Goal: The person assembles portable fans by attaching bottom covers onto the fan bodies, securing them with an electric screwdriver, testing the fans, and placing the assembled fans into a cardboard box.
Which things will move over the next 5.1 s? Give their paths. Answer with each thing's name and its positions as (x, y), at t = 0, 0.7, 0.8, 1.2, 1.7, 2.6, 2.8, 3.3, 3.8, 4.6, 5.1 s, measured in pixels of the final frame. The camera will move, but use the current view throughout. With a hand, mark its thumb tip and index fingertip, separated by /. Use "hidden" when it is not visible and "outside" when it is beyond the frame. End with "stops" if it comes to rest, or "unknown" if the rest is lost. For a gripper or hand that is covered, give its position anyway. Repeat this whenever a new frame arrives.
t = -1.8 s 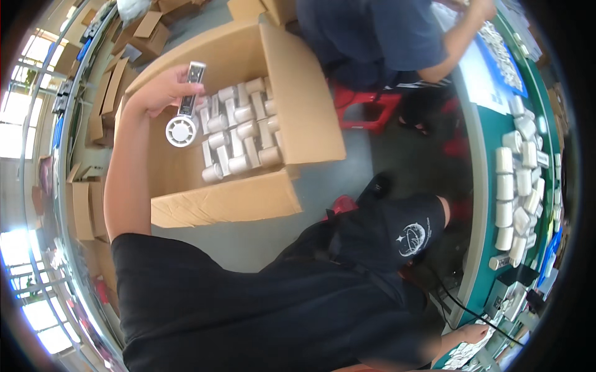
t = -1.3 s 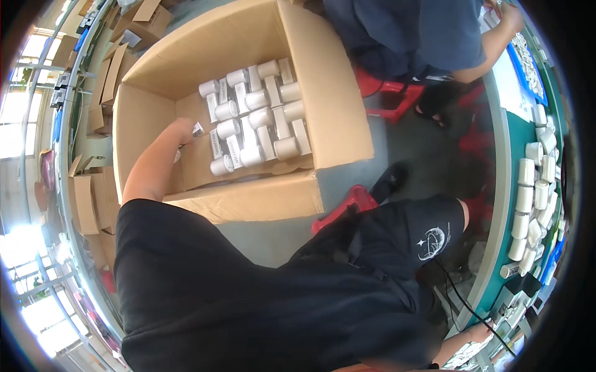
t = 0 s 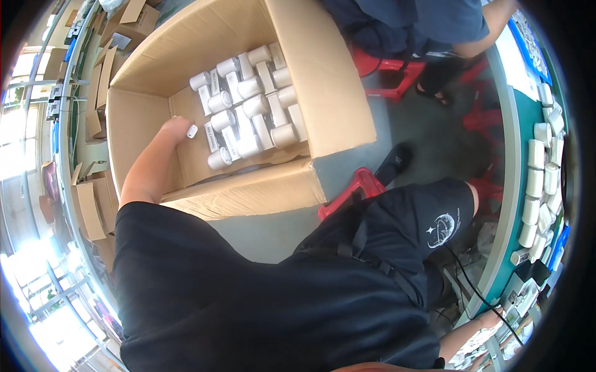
white handheld fan: (190, 131) (189, 118) (191, 120) (197, 147) hidden hidden hidden hidden hidden hidden hidden
white handheld fan: hidden hidden hidden hidden hidden (538, 288) (538, 288) hidden hidden (506, 290) (510, 294)
white bottom cover: hidden hidden hidden hidden hidden hidden hidden hidden (479, 333) (515, 304) (520, 301)
left hand: (185, 136)/(190, 130) (204, 127)/(195, 127) (202, 129)/(195, 131) (201, 161)/(197, 168) (180, 43)/(166, 55) (553, 215)/(555, 229) (555, 207)/(555, 223) unknown
right hand: (504, 307)/(501, 309) (503, 302)/(500, 305) (501, 308)/(499, 311) (502, 306)/(500, 307) (493, 305)/(494, 304) (462, 335)/(462, 337) (465, 336)/(464, 338) (471, 327)/(472, 331) (478, 330)/(480, 336) (506, 314)/(514, 309) unknown

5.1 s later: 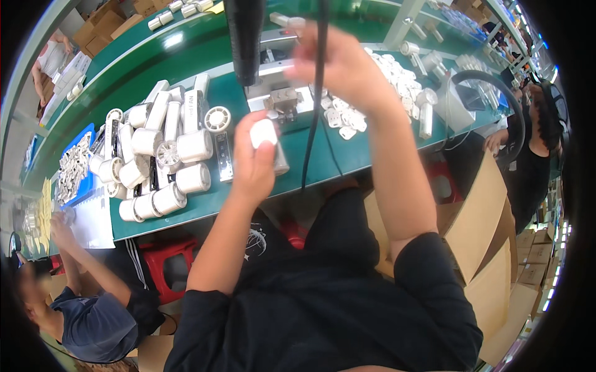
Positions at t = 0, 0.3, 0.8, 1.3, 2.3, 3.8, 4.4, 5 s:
white handheld fan: (271, 149) (266, 151) (264, 150) (272, 146) (281, 148) (270, 148) (282, 145) (285, 146)
black electric screwdriver: (245, 37) (258, 32) (291, 50) (315, 53) (306, 64) (287, 57) (306, 62) (307, 67)
white bottom cover: (264, 133) (259, 135) (257, 136) (266, 133) (277, 135) (266, 134) (281, 133) (283, 132)
left hand: (268, 140)/(263, 113) (265, 143)/(256, 119) (263, 146)/(255, 119) (273, 142)/(262, 118) (289, 143)/(272, 118) (276, 147)/(263, 117) (293, 143)/(277, 121) (296, 143)/(280, 120)
right hand: (284, 81)/(284, 37) (224, 30)/(238, 22) (264, 46)/(273, 45) outside (271, 11)/(276, 12) (263, 66)/(268, 54) outside outside

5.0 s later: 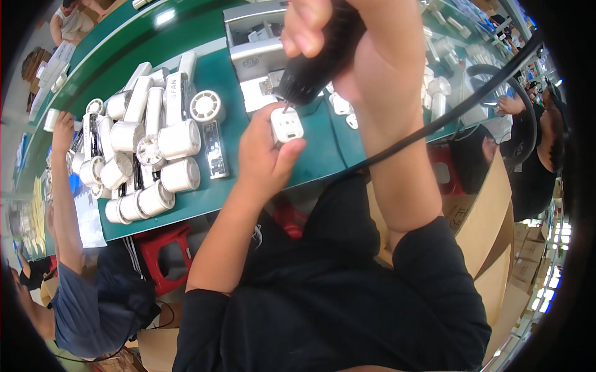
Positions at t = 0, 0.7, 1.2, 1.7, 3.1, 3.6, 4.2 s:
white handheld fan: (286, 135) (250, 155) outside outside hidden hidden hidden
black electric screwdriver: (326, 48) outside outside (205, 34) stops
white bottom cover: (287, 124) (231, 127) outside outside hidden hidden hidden
left hand: (302, 138)/(283, 108) (266, 144)/(240, 131) outside/(115, 370) outside outside (134, 290)/(147, 291) (163, 15)/outside
right hand: outside (319, 10)/outside outside (294, 244)/(300, 237) (246, 287)/(240, 286) (268, 225)/(264, 222) (369, 124)/(376, 114)

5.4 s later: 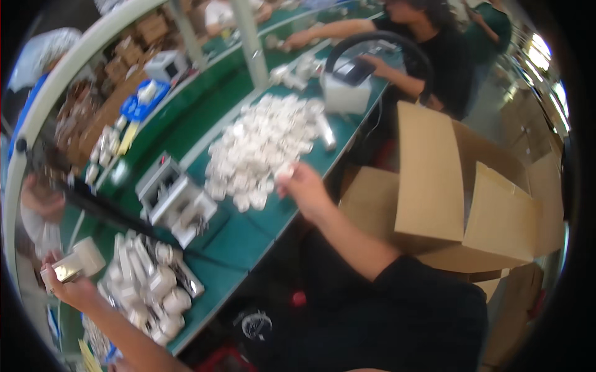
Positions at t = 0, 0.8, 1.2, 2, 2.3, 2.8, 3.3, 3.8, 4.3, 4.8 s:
white handheld fan: (76, 263) (215, 253) (213, 256) (205, 264) (206, 261) (212, 250) (209, 260) (204, 265) (207, 259) (208, 253)
black electric screwdriver: (107, 212) (107, 212) (107, 212) (165, 182) (163, 186) (143, 219) (152, 207) (168, 186) (151, 221) (151, 241)
white bottom cover: (285, 172) (202, 256) (201, 253) (189, 262) (192, 260) (200, 251) (196, 257) (190, 261) (195, 256) (198, 253)
left hand: (48, 261)/(44, 250) (221, 246)/(201, 234) (204, 258)/(189, 238) (193, 270)/(181, 247) (196, 267)/(185, 246) (207, 256)/(192, 241) (201, 262)/(186, 245) (195, 267)/(183, 247) (201, 262)/(184, 243) (204, 262)/(191, 242)
right hand: (278, 176)/(279, 173) (190, 254)/(183, 251) (164, 227)/(153, 206) (156, 206)/(154, 176) (156, 217)/(154, 189) (133, 247)/(117, 201) (136, 230)/(128, 193) (156, 205)/(151, 178) (114, 217)/(113, 187) (112, 241)/(111, 205)

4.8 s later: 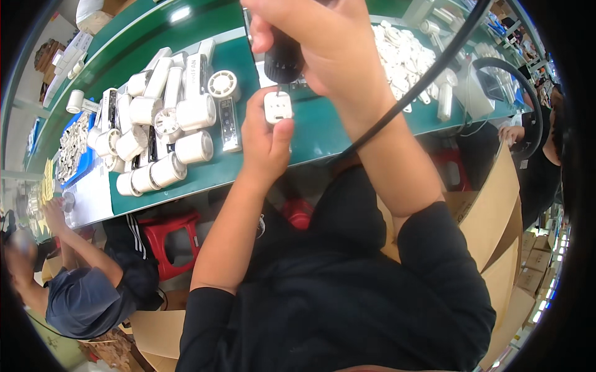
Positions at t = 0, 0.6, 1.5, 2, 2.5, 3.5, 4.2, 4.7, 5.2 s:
white handheld fan: (278, 116) (269, 129) (193, 162) (175, 197) (206, 184) (331, 140) (240, 173) (258, 169) (199, 178)
black electric screwdriver: (289, 37) (316, 11) outside stops
white bottom cover: (277, 107) (259, 110) (181, 222) hidden hidden hidden hidden hidden (246, 199)
left hand: (289, 120)/(273, 91) (276, 115)/(257, 89) (175, 199)/(174, 171) (212, 214)/(192, 189) (203, 235)/(175, 192) (94, 127)/(92, 137) (96, 154)/(120, 127) (241, 175)/(226, 142) (235, 178)/(218, 152)
right hand: outside outside (192, 129)/(199, 89) (198, 201)/(184, 139) (219, 234)/(200, 197) (294, 158)/(301, 138) (229, 220)/(200, 166) (269, 227)/(250, 171) (274, 196)/(266, 167)

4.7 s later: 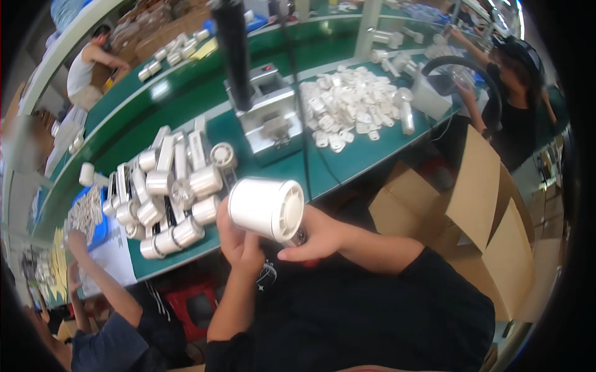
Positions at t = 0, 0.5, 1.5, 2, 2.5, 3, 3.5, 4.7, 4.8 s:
white handheld fan: (265, 216) (219, 231) (244, 205) (251, 208) (256, 201) (262, 210) (262, 203) (292, 216) (293, 218)
left hand: (253, 223)/(236, 200) (249, 226)/(231, 209) (278, 215)/(249, 205) (283, 221)/(254, 206) (287, 218)/(261, 201) (291, 225)/(268, 208) (293, 222)/(263, 201) (311, 240)/(295, 211) (309, 240)/(297, 216)
right hand: (284, 256)/(260, 217) (283, 233)/(272, 211) (269, 217)/(262, 201) (274, 221)/(271, 207) (279, 216)/(275, 204) (282, 224)/(283, 215) (283, 221)/(284, 209) (295, 230)/(278, 202) (294, 230)/(279, 203)

